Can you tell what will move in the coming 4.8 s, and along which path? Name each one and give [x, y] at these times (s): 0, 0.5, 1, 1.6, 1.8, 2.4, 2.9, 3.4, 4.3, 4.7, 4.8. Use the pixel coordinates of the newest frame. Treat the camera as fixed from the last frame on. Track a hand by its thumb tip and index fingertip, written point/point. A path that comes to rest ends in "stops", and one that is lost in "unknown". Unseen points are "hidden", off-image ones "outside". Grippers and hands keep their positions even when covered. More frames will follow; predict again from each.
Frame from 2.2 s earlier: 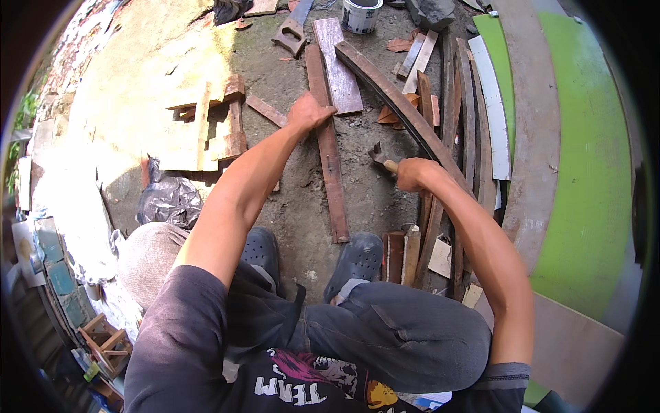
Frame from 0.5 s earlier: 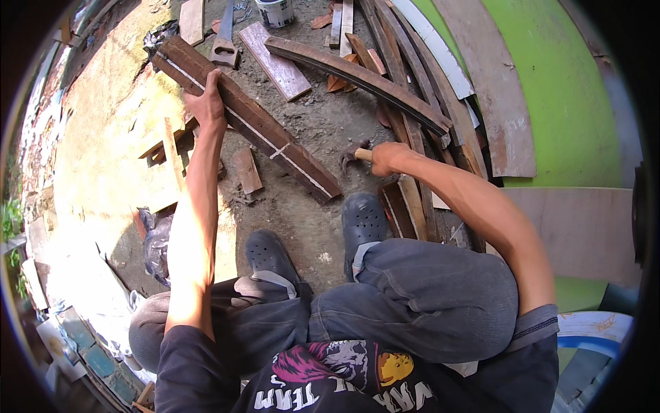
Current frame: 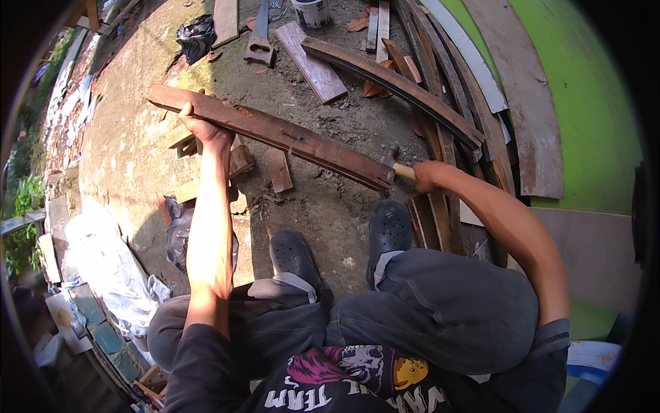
long brown wooden beam: [276, 134] [250, 139] [236, 150] [237, 115] [242, 84] [279, 81] [273, 82] [281, 75] [274, 85] [271, 94] [270, 94]
claw hammer with wooden handle: [402, 170] [407, 170] [408, 171] [400, 167] [402, 155] [358, 124] [372, 120] [353, 118] [342, 118] [349, 97] [348, 115]
left hand: [185, 104]/[205, 90] [148, 109]/[175, 61] [130, 117]/[155, 63] [173, 67]/[195, 59] [235, 48]/[211, 51] [281, 31]/[247, 42] [270, 37]/[241, 46] [281, 35]/[249, 42] [253, 54]/[232, 54] [251, 66]/[223, 64] [249, 68]/[227, 67]
right hand: [421, 187]/[420, 179] [429, 184]/[428, 173] [429, 186]/[428, 173] [416, 184]/[417, 167] [406, 165]/[415, 158] [354, 133]/[371, 136] [370, 130]/[388, 137] [350, 119]/[369, 127] [340, 115]/[357, 131] [344, 101]/[358, 125] [342, 117]/[361, 138]

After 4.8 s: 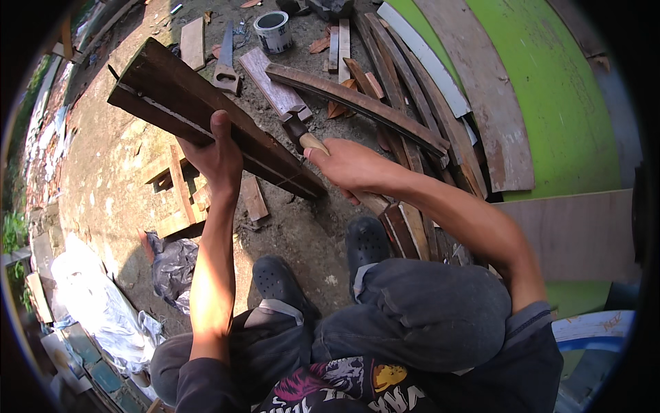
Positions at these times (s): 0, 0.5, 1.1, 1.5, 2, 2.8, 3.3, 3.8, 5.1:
long brown wooden beam: [237, 131] [228, 142] [208, 167] [237, 167] [281, 213] [297, 205] [305, 197] [297, 183] [308, 173]
claw hammer with wooden handle: [311, 144] [321, 146] [337, 162] [375, 134] [334, 132] [342, 140] [360, 133] [347, 136] [320, 160]
left hand: [215, 109]/[194, 106] [196, 135]/[194, 121] [143, 158]/[166, 139] [165, 196]/[173, 169] [236, 270]/[243, 250] [308, 227]/[279, 225] [311, 221]/[289, 210] [315, 194]/[291, 198] [323, 181]/[300, 180]
right hand: [307, 146]/[326, 163] [319, 147]/[329, 172] [334, 184]/[343, 181] [361, 147]/[369, 150] [322, 140]/[337, 127] [333, 147]/[342, 144] [348, 141]/[354, 141] [337, 145]/[345, 147] [323, 179]/[335, 180]

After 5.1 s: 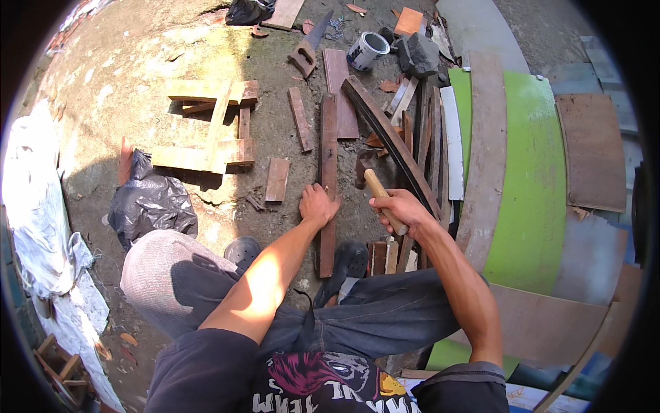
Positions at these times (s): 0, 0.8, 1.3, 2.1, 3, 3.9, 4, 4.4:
long brown wooden beam: [328, 184] [310, 184] [319, 187] [316, 183] [304, 188] [323, 186] [326, 185] [319, 187]
claw hammer with wooden handle: [376, 187] [371, 173] [372, 187] [359, 187] [354, 193] [347, 196] [347, 195] [390, 171]
left hand: [339, 197]/[317, 185] [319, 205]/[301, 176] [324, 202]/[312, 173] [319, 205]/[309, 173] [310, 198]/[297, 168] [322, 196]/[313, 178] [325, 198]/[316, 181] [285, 185]/[276, 160]
right hand: [373, 203]/[377, 207] [367, 192]/[370, 189] [357, 191]/[359, 199] [343, 195]/[342, 203] [340, 195]/[337, 201] [331, 197]/[332, 199] [331, 198]/[333, 200] [377, 183]/[381, 190]

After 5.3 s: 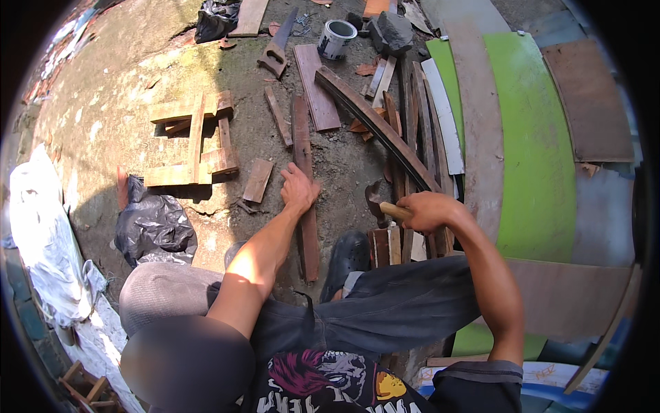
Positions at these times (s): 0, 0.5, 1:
long brown wooden beam: [305, 186] [314, 171] [311, 171]
claw hammer with wooden handle: [393, 211] [382, 194] [373, 159]
short flat wood block: [258, 180] [258, 180] [271, 173]
left hand: [317, 182]/[294, 168] [323, 163]/[299, 151] [277, 187]/[266, 159]
right hand: [410, 224]/[407, 218] [398, 210]/[393, 193] [389, 157]/[389, 144]

